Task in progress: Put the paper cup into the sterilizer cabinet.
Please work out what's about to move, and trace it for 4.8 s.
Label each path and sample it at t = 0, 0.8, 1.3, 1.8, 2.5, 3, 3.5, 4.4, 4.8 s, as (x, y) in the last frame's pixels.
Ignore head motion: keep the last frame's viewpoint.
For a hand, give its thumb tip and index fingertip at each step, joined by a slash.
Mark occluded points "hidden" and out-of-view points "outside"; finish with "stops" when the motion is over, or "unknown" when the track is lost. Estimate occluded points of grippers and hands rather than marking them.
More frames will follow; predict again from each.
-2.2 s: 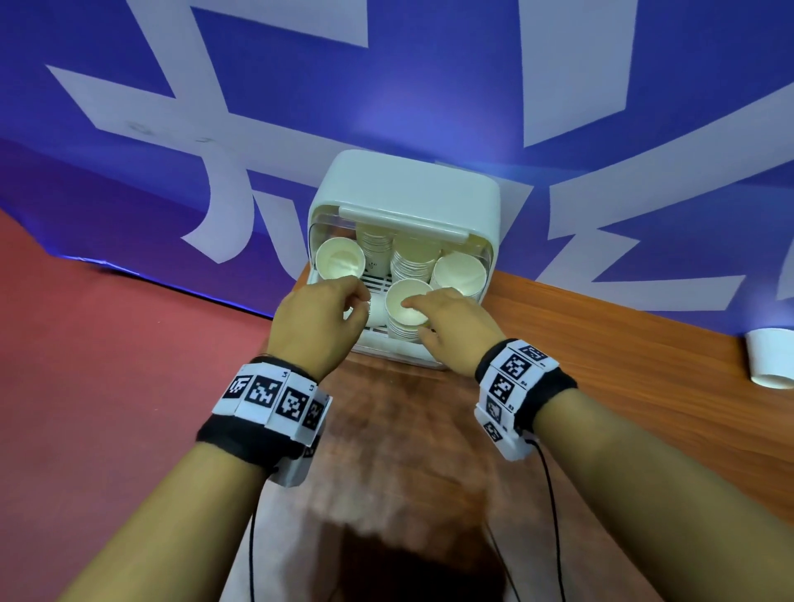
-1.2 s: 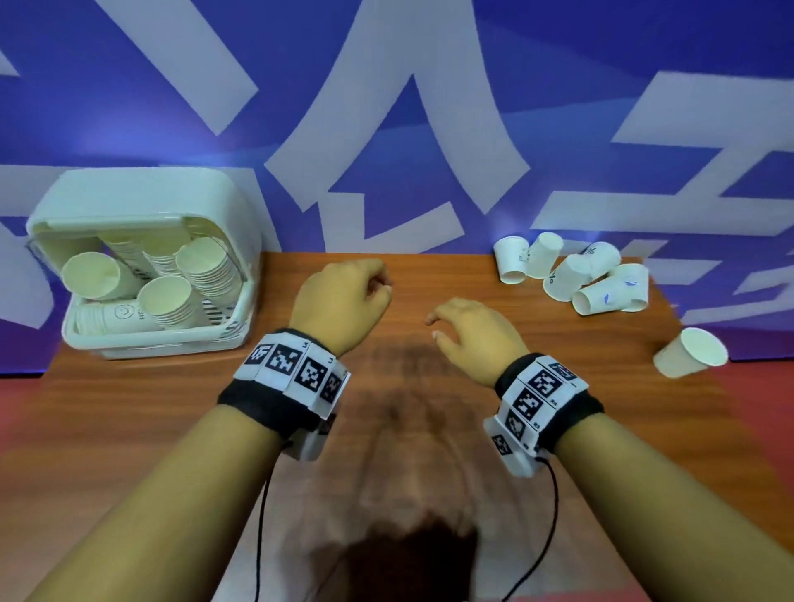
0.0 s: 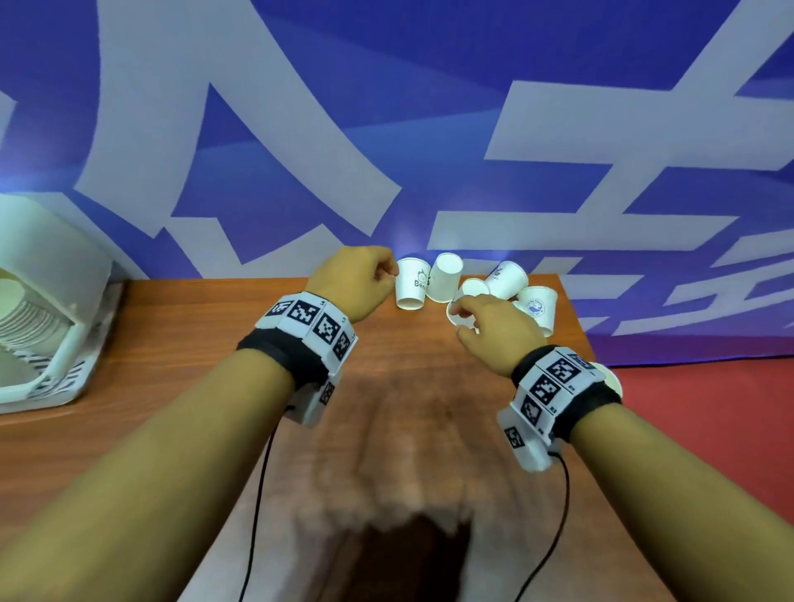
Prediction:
white paper cup with black lettering: (412, 283) (418, 283) (410, 298) (384, 305) (218, 395) (96, 427) outside outside outside
white paper cup with percent sign: (469, 295) (464, 304) (460, 309) (446, 289) (272, 344) (178, 379) (90, 350) (1, 313) outside
left hand: (389, 275)/(397, 273) (415, 278)/(416, 250) (414, 292)/(404, 271) (385, 301)/(385, 291) (209, 383)/(214, 362) (84, 431)/(84, 404) outside outside outside
right hand: (458, 324)/(451, 311) (464, 295)/(468, 270) (464, 307)/(466, 283) (452, 303)/(459, 251) (267, 385)/(260, 291) (165, 421)/(187, 393) (52, 377)/(71, 371) outside outside

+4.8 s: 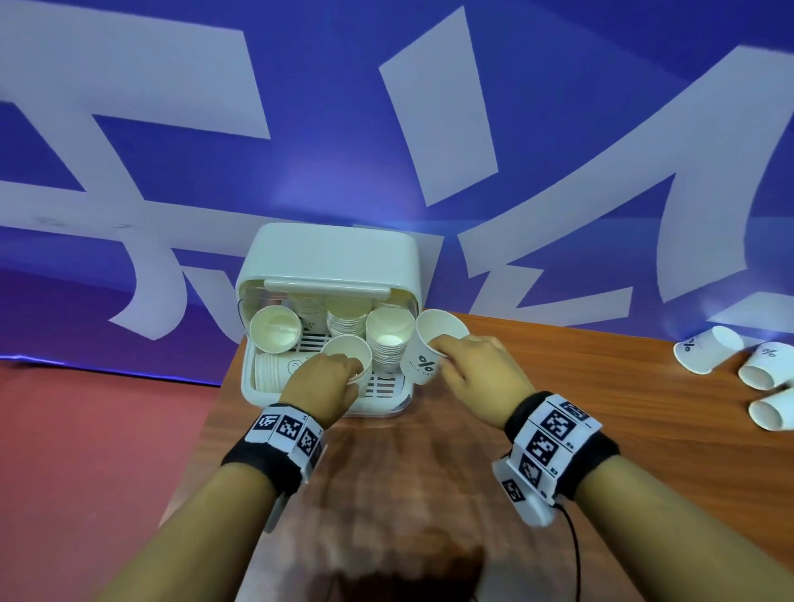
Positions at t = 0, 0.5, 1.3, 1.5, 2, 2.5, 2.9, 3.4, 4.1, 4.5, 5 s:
white paper cup with black lettering: (350, 356) (340, 369) hidden hidden hidden hidden hidden hidden hidden hidden hidden
white paper cup with percent sign: (431, 345) (355, 329) (344, 358) (344, 358) (344, 358) (344, 358) hidden hidden hidden hidden hidden
white paper cup with blue logo: (774, 411) (774, 411) (774, 411) (774, 411) (774, 411) (774, 411) (774, 411) (774, 411) outside (779, 417) outside
left hand: (353, 382)/(356, 373) (281, 355)/(287, 349) (300, 342)/(308, 334) (358, 299)/(364, 291) (609, 379)/(612, 367) outside outside outside outside outside outside
right hand: (442, 355)/(430, 348) (368, 359)/(351, 352) (385, 372)/(360, 350) (441, 380)/(419, 352) (653, 455)/(633, 418) outside outside outside outside outside outside

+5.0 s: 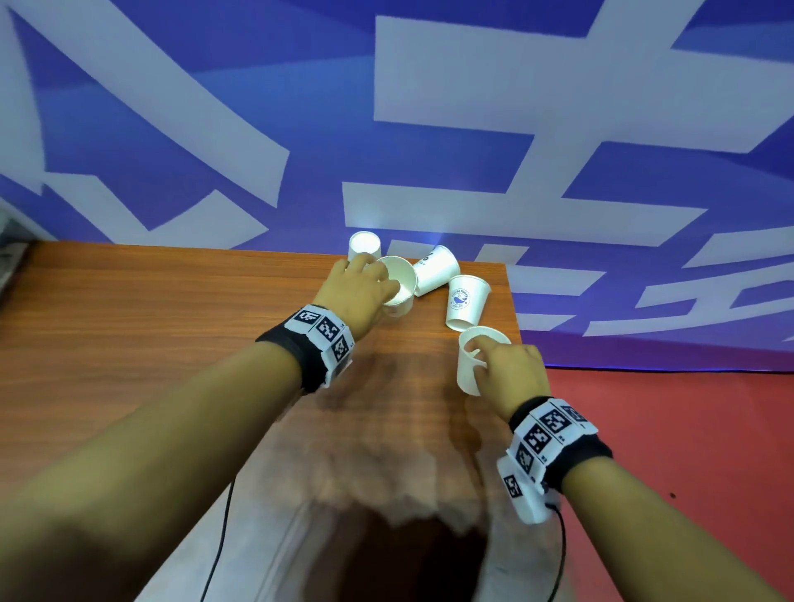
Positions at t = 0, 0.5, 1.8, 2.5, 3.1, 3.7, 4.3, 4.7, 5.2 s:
white paper cup with blue logo: (396, 285) (264, 295) outside outside outside outside hidden hidden hidden
plain white paper cup: (478, 359) (353, 314) (4, 332) outside outside outside outside outside outside
left hand: (388, 301)/(391, 289) (246, 301)/(250, 288) outside outside outside outside outside outside outside
right hand: (486, 361)/(466, 339) (360, 334)/(355, 315) outside outside outside outside outside outside outside

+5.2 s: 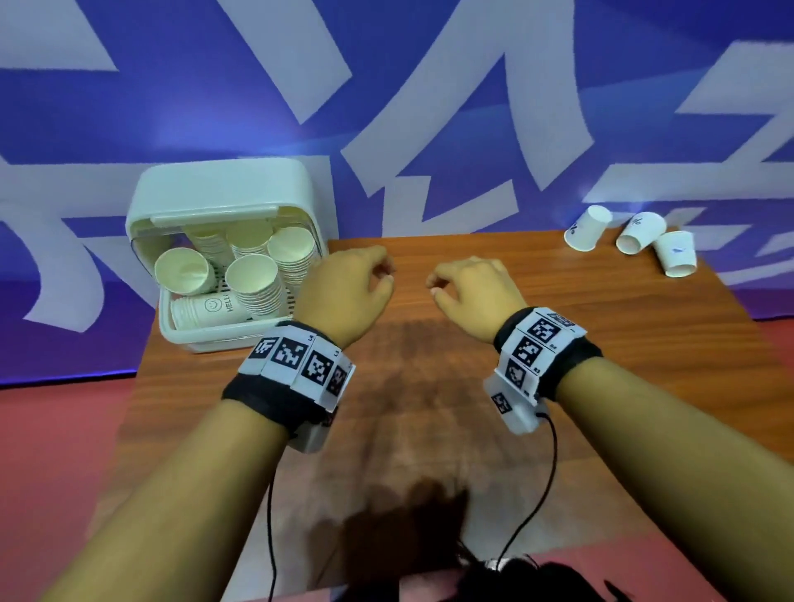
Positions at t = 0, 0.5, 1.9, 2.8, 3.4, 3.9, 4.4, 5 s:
white paper cup with small dark print: (640, 232) (640, 232) (640, 232) (652, 236) (683, 214) (657, 232) (479, 278) (281, 279)
white paper cup with round blue logo: (676, 253) (676, 253) (676, 253) (684, 251) (719, 229) (714, 230) (548, 268) (388, 267)
left hand: (389, 276)/(395, 271) (618, 279)/(617, 274) (702, 205)/(696, 198) (659, 230)/(654, 221) (697, 208)/(685, 201) (664, 232)/(657, 224) (476, 273)/(474, 264) (289, 290)/(286, 283)
right hand: (433, 284)/(427, 283) (645, 306)/(629, 306) (741, 236)/(727, 228) (686, 254)/(685, 239) (729, 233)/(708, 232) (716, 237)/(708, 243) (552, 274)/(553, 282) (393, 272)/(402, 277)

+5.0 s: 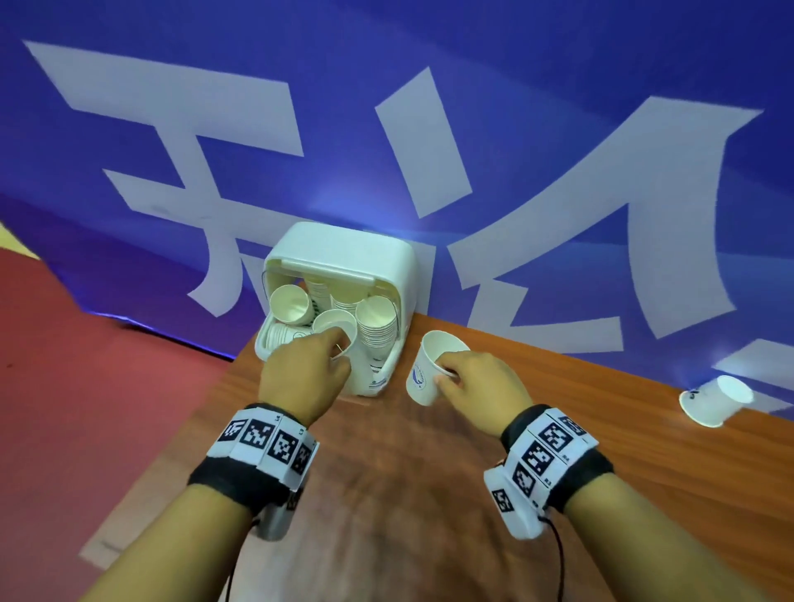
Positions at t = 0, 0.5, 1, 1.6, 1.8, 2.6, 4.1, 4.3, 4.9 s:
white paper cup with small dark print: (341, 344) (302, 289) (326, 312) (312, 320) (312, 320) hidden hidden hidden hidden
white paper cup with round blue logo: (433, 367) (415, 352) (407, 341) (344, 301) (342, 311) (332, 321) stops
white paper cup with percent sign: (715, 401) (715, 401) (715, 401) (715, 401) (715, 401) (715, 401) (709, 394) (706, 397) (680, 387)
left hand: (343, 356)/(344, 348) (307, 302)/(308, 300) (322, 335)/(330, 330) (272, 312)/(273, 316) (262, 311)/(265, 315) (388, 328)/(392, 334) (653, 377)/(652, 381) (655, 383)/(655, 385) (666, 390)/(659, 378)
right hand: (439, 372)/(446, 381) (416, 354)/(424, 363) (402, 341)/(410, 351) (334, 311)/(335, 316) (332, 319)/(327, 318) (446, 359)/(441, 353) (713, 396)/(746, 374) (711, 395)/(739, 375) (699, 411)/(714, 376)

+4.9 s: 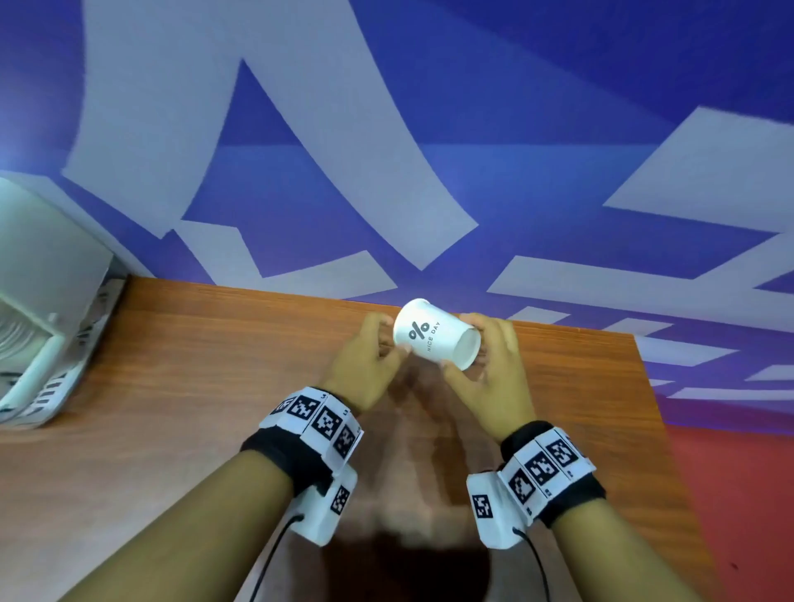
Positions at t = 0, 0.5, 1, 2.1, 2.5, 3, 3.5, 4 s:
white paper cup with percent sign: (437, 334) (292, 399) outside outside outside outside stops
left hand: (407, 346)/(404, 330) (256, 398)/(255, 390) outside outside outside outside outside outside
right hand: (444, 366)/(457, 320) (296, 453)/(291, 349) outside outside outside outside outside outside

